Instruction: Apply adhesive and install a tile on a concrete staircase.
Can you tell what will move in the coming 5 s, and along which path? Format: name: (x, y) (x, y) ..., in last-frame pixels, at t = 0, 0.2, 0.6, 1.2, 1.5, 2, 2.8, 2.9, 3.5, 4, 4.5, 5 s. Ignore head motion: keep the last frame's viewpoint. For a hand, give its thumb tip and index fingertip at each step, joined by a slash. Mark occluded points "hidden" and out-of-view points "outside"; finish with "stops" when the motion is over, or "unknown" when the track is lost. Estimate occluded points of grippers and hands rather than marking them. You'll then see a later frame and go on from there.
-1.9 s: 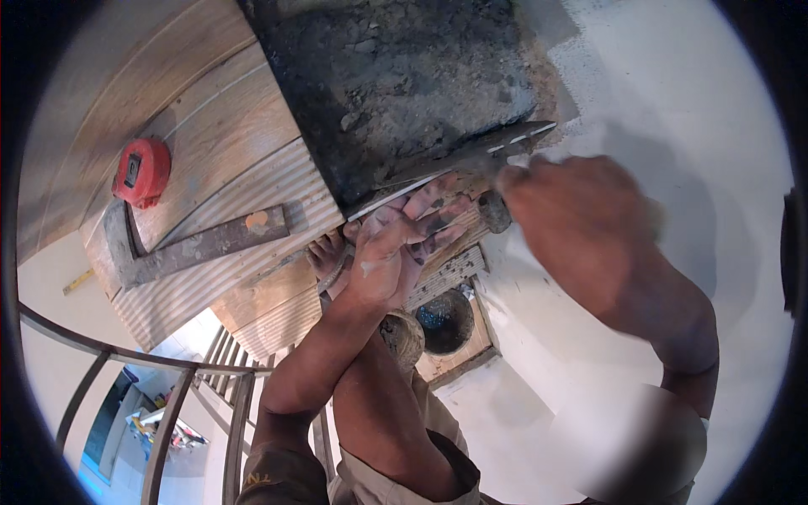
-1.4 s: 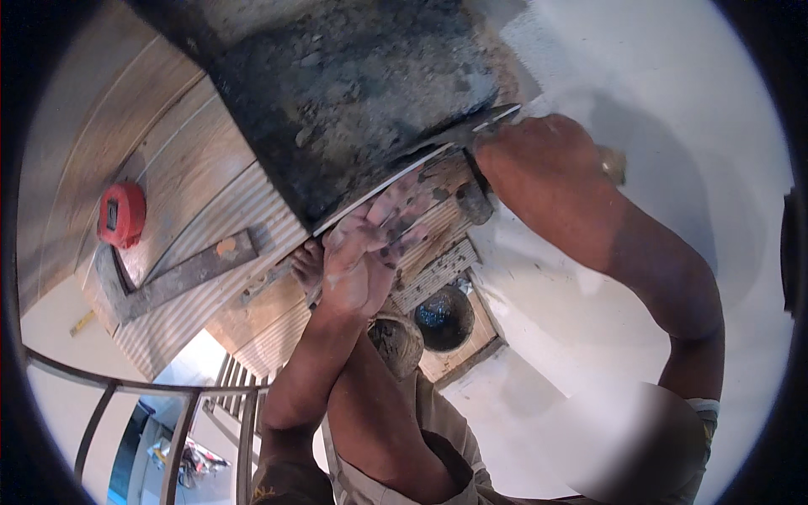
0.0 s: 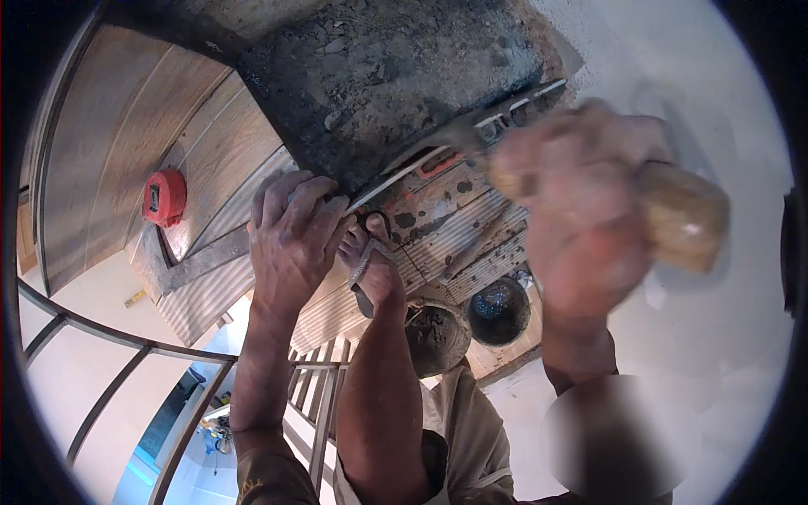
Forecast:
wooden-handled trowel: (486, 154) (442, 150) (432, 146) (473, 145) (451, 146) (405, 166) (469, 132) (460, 130) (486, 122) (517, 97) (429, 86) (516, 74)
left hand: (347, 220)/(344, 199) (348, 217)/(341, 201) (353, 215)/(343, 201) (351, 216)/(344, 202) (352, 216)/(344, 202) (349, 212)/(328, 166) (353, 218)/(342, 163) (354, 218)/(341, 164) (353, 219)/(336, 184) (353, 224)/(343, 190) (353, 219)/(342, 187) (356, 221)/(342, 203)
right hand: (562, 180)/(564, 144) (446, 160)/(477, 120) (442, 160)/(467, 122) (498, 154)/(534, 142) (453, 153)/(492, 139) (426, 197)/(464, 151) (475, 150)/(528, 124) (477, 130)/(511, 115) (470, 201)/(514, 178) (554, 160)/(592, 150) (552, 206)/(582, 165) (621, 145)/(638, 134)

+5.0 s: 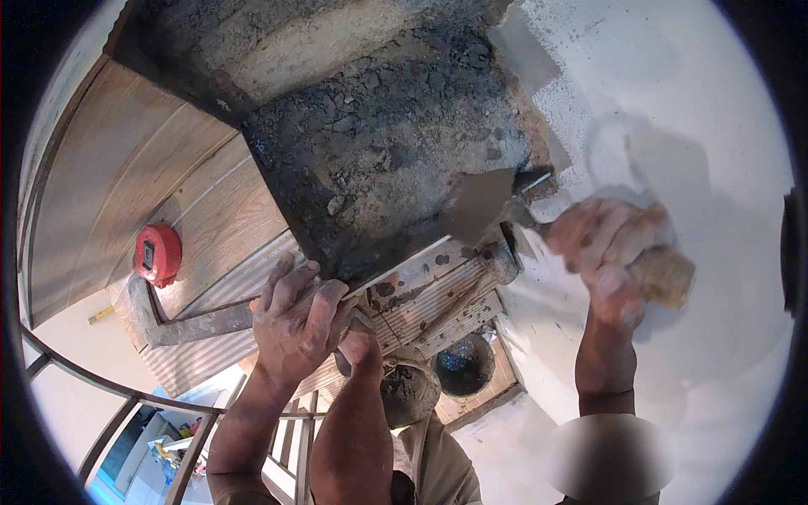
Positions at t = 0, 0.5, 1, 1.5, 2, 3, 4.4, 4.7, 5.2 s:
wooden-handled trowel: (518, 211) (545, 190) (567, 178) (525, 198) (516, 210) stops
rubber mallet: (487, 270) (487, 270) (487, 270) (487, 270) (487, 270) (491, 280) (418, 329) (418, 339) (389, 332)
right hand: (593, 290)/(608, 272) (615, 224)/(621, 215) (658, 220)/(661, 214) (597, 228)/(605, 208) (542, 269)/(561, 228) (467, 304)/(473, 300) (399, 333)/(386, 337) (395, 340)/(381, 345) (383, 350)/(374, 354)

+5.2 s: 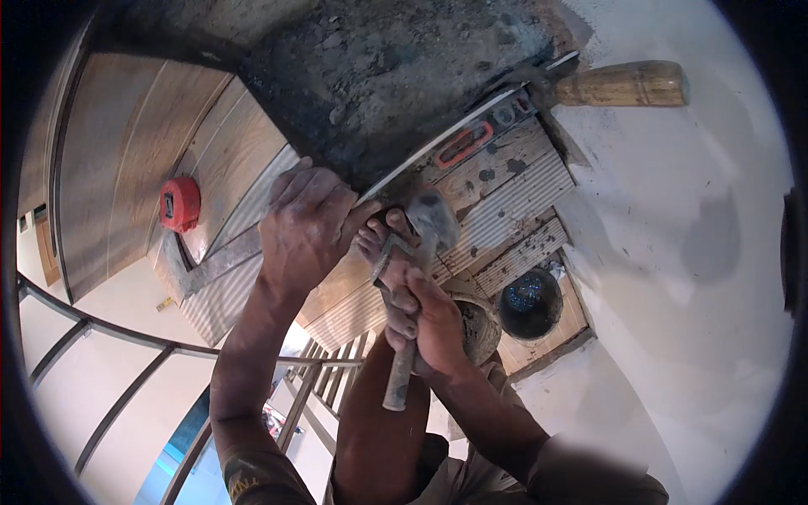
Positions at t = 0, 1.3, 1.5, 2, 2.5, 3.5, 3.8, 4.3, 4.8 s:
wooden-handled trowel: (543, 88) (543, 88) (543, 88) (543, 88) (543, 88) (506, 113) (498, 128) (491, 134) (486, 131)
rubber mallet: (423, 252) (439, 269) (409, 251) (477, 209) (476, 202) (463, 209) stops
left hand: (364, 210)/(346, 201) (360, 209)/(340, 205) (363, 208)/(342, 203) (358, 213)/(343, 207) (356, 218)/(349, 207) (364, 216)/(319, 175) (364, 214)/(320, 172) stops
right hand: (415, 273)/(406, 279) (418, 273)/(409, 279) (404, 277)/(398, 282) (469, 250)/(470, 247) (507, 217)/(516, 195) (579, 135)/(569, 117) (570, 176)/(556, 126) (562, 171)/(548, 128) (558, 153)/(548, 133)

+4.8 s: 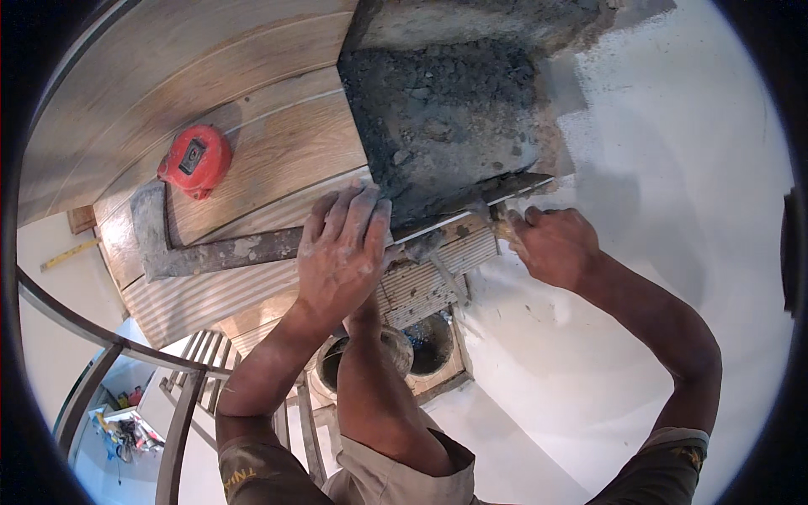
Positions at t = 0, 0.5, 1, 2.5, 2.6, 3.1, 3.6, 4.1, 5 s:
wooden-handled trowel: (485, 213) (491, 210) (484, 218) (469, 221) (481, 223) (487, 220) (529, 182) (529, 177) (528, 220)
left hand: (384, 247)/(384, 202) (379, 245)/(382, 207) (379, 247)/(381, 204) (382, 246)/(380, 205) (382, 245)/(381, 205) (381, 246)/(379, 205) (380, 250)/(384, 216) (383, 253)/(385, 239) (379, 260)/(385, 243)
right hand: (531, 242)/(526, 228) (540, 242)/(533, 218) (527, 255)/(522, 227) (516, 253)/(519, 229) (515, 253)/(516, 226) (519, 254)/(511, 225) (547, 230)/(549, 196) (536, 224)/(541, 192) (544, 242)/(541, 214)

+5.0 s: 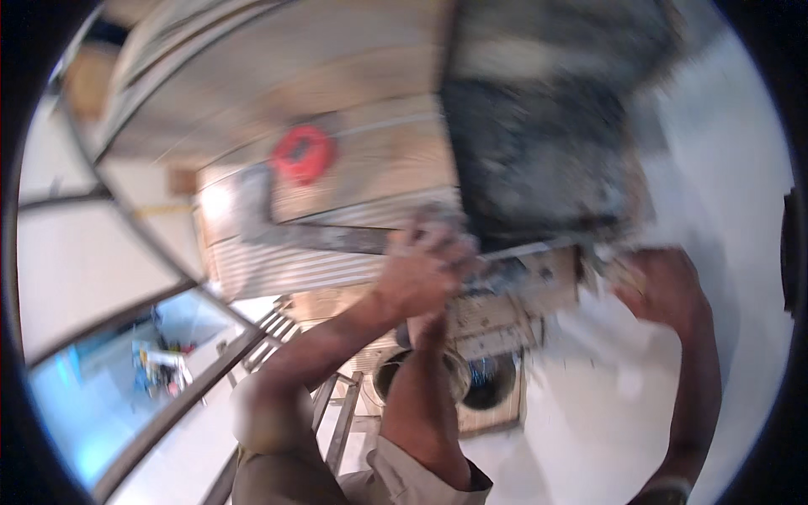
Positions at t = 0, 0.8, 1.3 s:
wooden-handled trowel: (593, 263) (604, 259) (504, 415)
left hand: (447, 278)/(455, 263) (448, 278)/(456, 261) (382, 319)/(379, 312)
right hand: (606, 287)/(607, 258) (607, 299)/(618, 278) (492, 447)/(501, 438)

